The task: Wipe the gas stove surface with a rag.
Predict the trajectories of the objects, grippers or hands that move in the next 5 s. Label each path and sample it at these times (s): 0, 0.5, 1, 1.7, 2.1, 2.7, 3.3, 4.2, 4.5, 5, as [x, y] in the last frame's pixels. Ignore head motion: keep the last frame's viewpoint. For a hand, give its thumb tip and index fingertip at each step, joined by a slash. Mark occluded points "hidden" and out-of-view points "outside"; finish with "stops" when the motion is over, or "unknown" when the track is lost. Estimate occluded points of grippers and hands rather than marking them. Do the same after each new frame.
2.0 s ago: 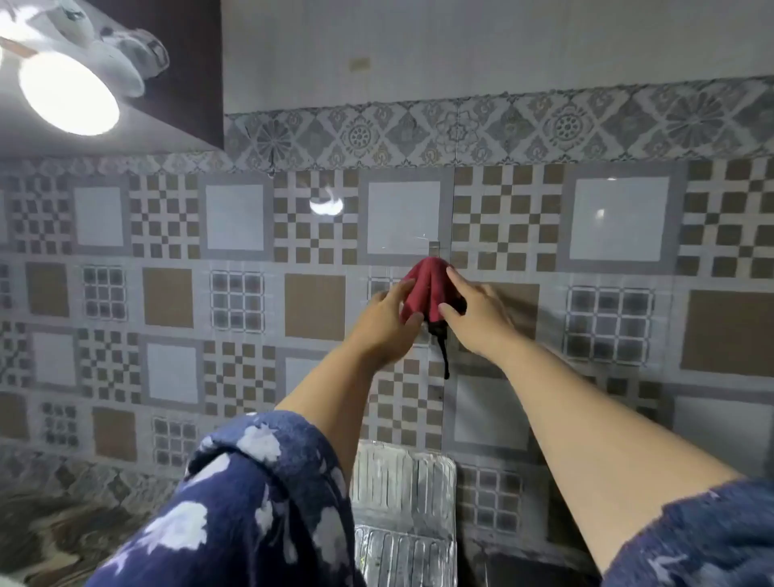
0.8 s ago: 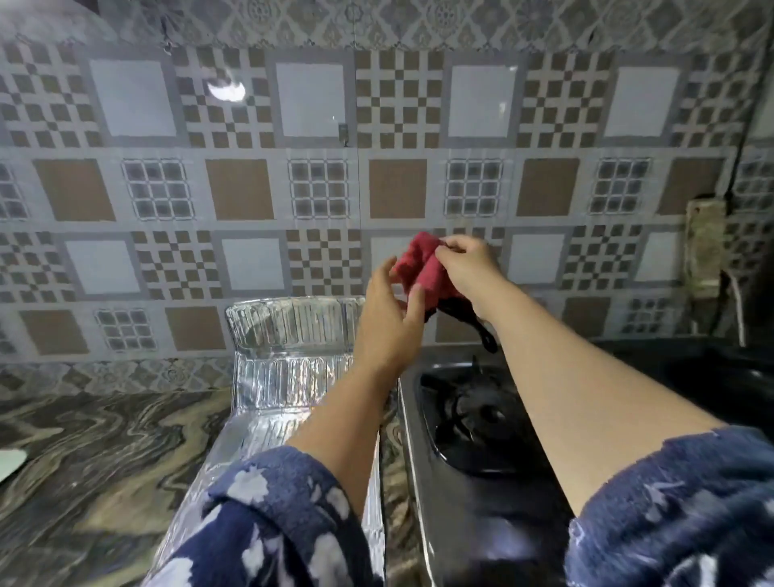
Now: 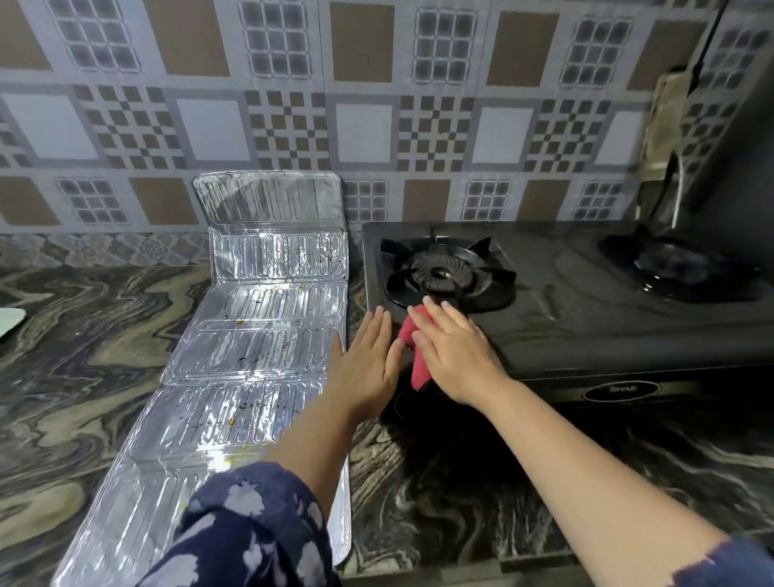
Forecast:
red rag with black trim: [418, 345] [422, 351] [418, 338] [560, 308] [593, 311] [723, 316] [751, 307] [558, 269] [545, 259] [528, 232]
left hand: [399, 339]/[387, 308] [409, 346]/[387, 313] [419, 349]/[388, 313] [519, 318]/[500, 290] [547, 320]/[524, 295] [612, 314]/[590, 296] [634, 321]/[584, 312] [526, 274]/[505, 260] [530, 259]/[517, 255] [525, 270]/[512, 246]
right hand: [415, 331]/[408, 305] [421, 342]/[413, 312] [421, 333]/[416, 310] [564, 305]/[560, 286] [598, 315]/[584, 292] [730, 313]/[730, 299] [755, 305]/[764, 296] [552, 268]/[557, 253] [544, 260]/[540, 247] [526, 228]/[523, 219]

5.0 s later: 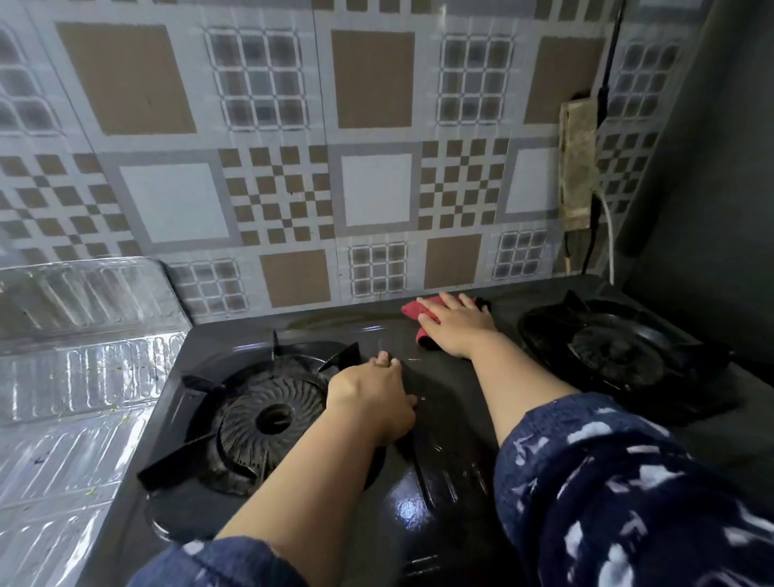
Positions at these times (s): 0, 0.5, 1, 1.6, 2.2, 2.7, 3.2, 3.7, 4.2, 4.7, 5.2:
red rag with black trim: [426, 315] [438, 310] [477, 302] [521, 289] [458, 294] [400, 312] [334, 325] [259, 328] [239, 322] [384, 336] [409, 417]
left hand: [412, 390]/[398, 346] [477, 392]/[426, 325] [494, 385]/[431, 315] [512, 376]/[454, 314] [505, 377]/[454, 314] [377, 374]/[329, 330] [304, 355]/[246, 313] [271, 402]/[215, 356] [271, 401]/[223, 352] [272, 400]/[222, 358] [329, 412]/[339, 380]
right hand: [421, 312]/[420, 295] [430, 325]/[433, 295] [467, 308]/[453, 266] [526, 302]/[507, 278] [461, 303]/[456, 282] [395, 321]/[393, 297] [347, 340]/[324, 314] [260, 346]/[244, 313] [239, 326]/[240, 314] [386, 348]/[376, 319] [406, 441]/[410, 389]

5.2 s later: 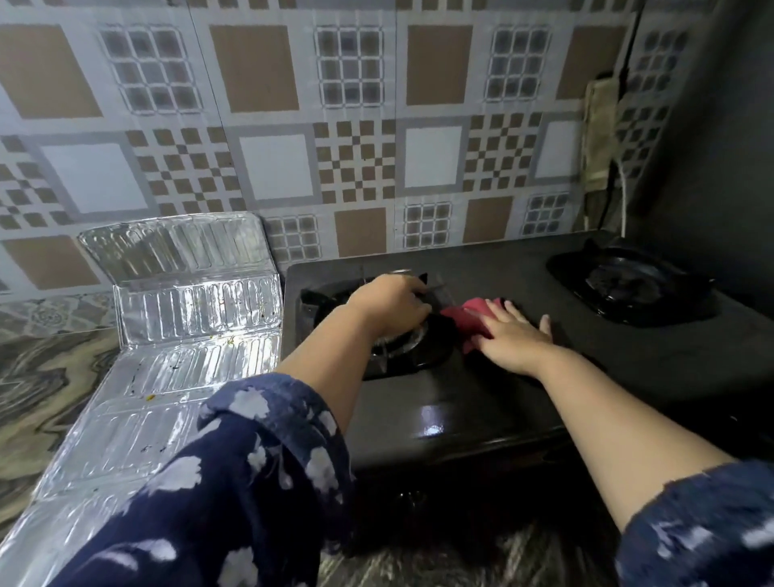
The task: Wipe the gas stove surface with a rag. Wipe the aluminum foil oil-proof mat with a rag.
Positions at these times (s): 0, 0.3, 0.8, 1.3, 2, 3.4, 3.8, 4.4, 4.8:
red rag with black trim: [472, 320] [481, 335] [447, 375] [168, 539] outside outside [178, 523] [178, 529] [111, 535]
aluminum foil oil-proof mat: [181, 405] [181, 405] [181, 405] [181, 405] [211, 422] [224, 396] [225, 408] [226, 409] [231, 409]
left hand: [425, 305]/[425, 290] [440, 343]/[438, 312] [373, 398]/[379, 362] [136, 569]/[137, 517] outside outside outside outside outside
right hand: [472, 333]/[470, 303] [474, 351]/[472, 322] [452, 385]/[452, 358] [169, 549]/[175, 498] outside outside/[64, 585] [169, 539]/[164, 500] [156, 554]/[162, 501] [99, 526]/[87, 501]

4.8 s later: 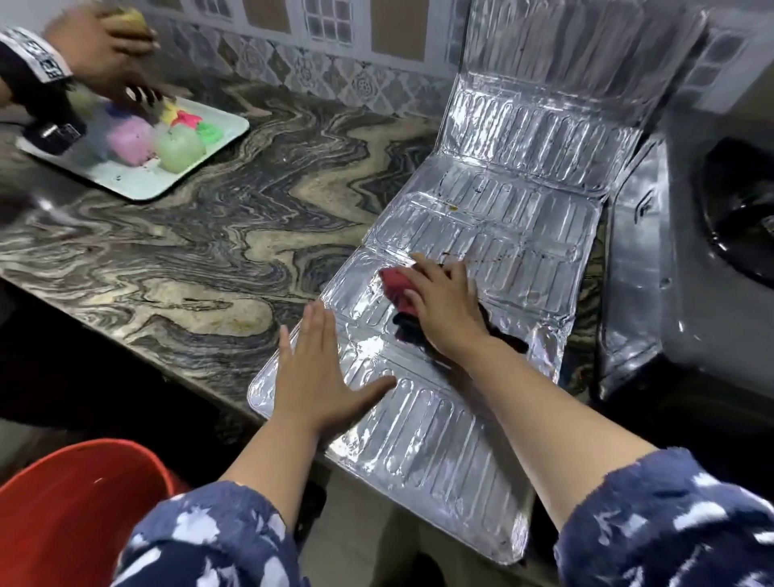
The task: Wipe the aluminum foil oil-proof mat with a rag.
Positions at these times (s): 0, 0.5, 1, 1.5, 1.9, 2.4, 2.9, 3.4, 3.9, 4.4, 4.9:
red rag with black trim: [409, 298] [389, 262] [391, 309] [481, 287] [449, 307] [440, 266] [464, 286] [434, 309] [471, 249] [408, 252] [398, 268]
aluminum foil oil-proof mat: [484, 248] [496, 248] [498, 266] [501, 259] [453, 281] [466, 276] [448, 293] [423, 316] [426, 313] [424, 323] [423, 349]
left hand: [396, 372]/[326, 304] [392, 378]/[320, 306] [378, 346]/[325, 310] [405, 330]/[381, 289] [357, 334]/[335, 300] [401, 322]/[366, 275] [395, 327]/[359, 278] [393, 315]/[358, 266] [401, 308]/[371, 263] [399, 312]/[371, 265] [374, 288]/[356, 256]
right hand: [407, 286]/[398, 260] [381, 261]/[379, 238] [390, 310]/[382, 285] [482, 291]/[486, 267] [426, 324]/[436, 283] [420, 271]/[435, 243] [453, 295]/[458, 265] [428, 317]/[427, 286] [453, 253]/[472, 231] [413, 260]/[403, 242] [399, 273]/[390, 252]

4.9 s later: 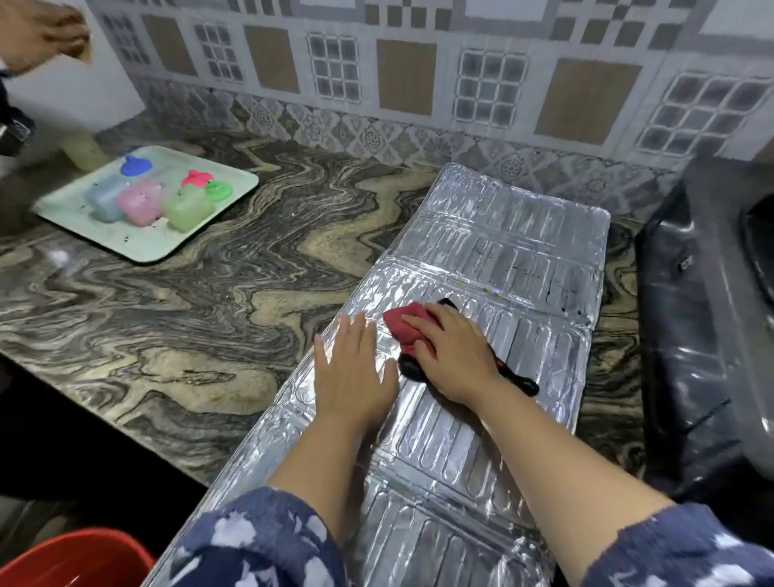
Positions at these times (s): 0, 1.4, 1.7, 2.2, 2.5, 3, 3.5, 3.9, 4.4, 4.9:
red rag with black trim: [414, 330] [504, 300] [490, 316] [541, 291] [511, 255] [471, 288] [479, 282] [443, 237] [541, 230] [473, 236]
aluminum foil oil-proof mat: [441, 411] [449, 384] [436, 387] [456, 370] [453, 369] [452, 384] [450, 386] [450, 359] [449, 369] [442, 369]
left hand: [388, 355]/[368, 318] [400, 361]/[375, 315] [395, 358]/[371, 319] [467, 325]/[439, 283] [466, 322]/[438, 279] [465, 342]/[435, 295] [435, 292]/[414, 260] [443, 292]/[408, 257] stops
right hand: [415, 338]/[404, 313] [489, 303]/[501, 276] [483, 320]/[479, 294] [519, 294]/[544, 270] [491, 255]/[505, 235] [464, 294]/[470, 276] [467, 296]/[468, 268] [433, 242]/[431, 225] [527, 236]/[541, 220] [458, 243]/[464, 225]

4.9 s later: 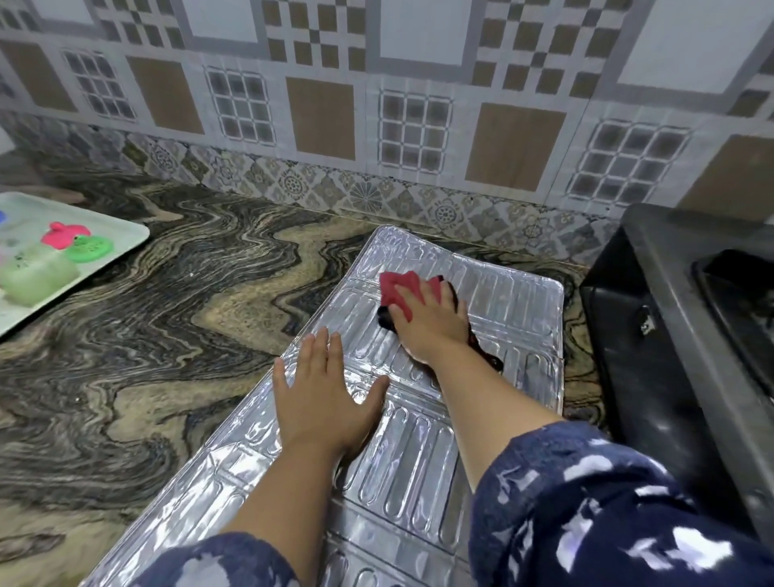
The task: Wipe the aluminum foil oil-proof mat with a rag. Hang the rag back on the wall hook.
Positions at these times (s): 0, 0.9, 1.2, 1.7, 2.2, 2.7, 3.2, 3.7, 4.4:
red rag with black trim: [409, 294] [458, 403] [472, 413] [568, 241] outside outside outside outside outside
aluminum foil oil-proof mat: [375, 496] [378, 540] [378, 540] [378, 540] [378, 540] [378, 540] [378, 540] [378, 540] [387, 530]
left hand: [380, 373]/[332, 323] [436, 387]/[418, 345] [449, 408]/[454, 376] [512, 231]/[526, 178] outside outside outside outside [272, 363]/[265, 315]
right hand: [392, 303]/[399, 279] [482, 395]/[476, 365] [486, 400]/[470, 374] [610, 215]/[585, 173] outside outside outside outside [329, 350]/[313, 304]

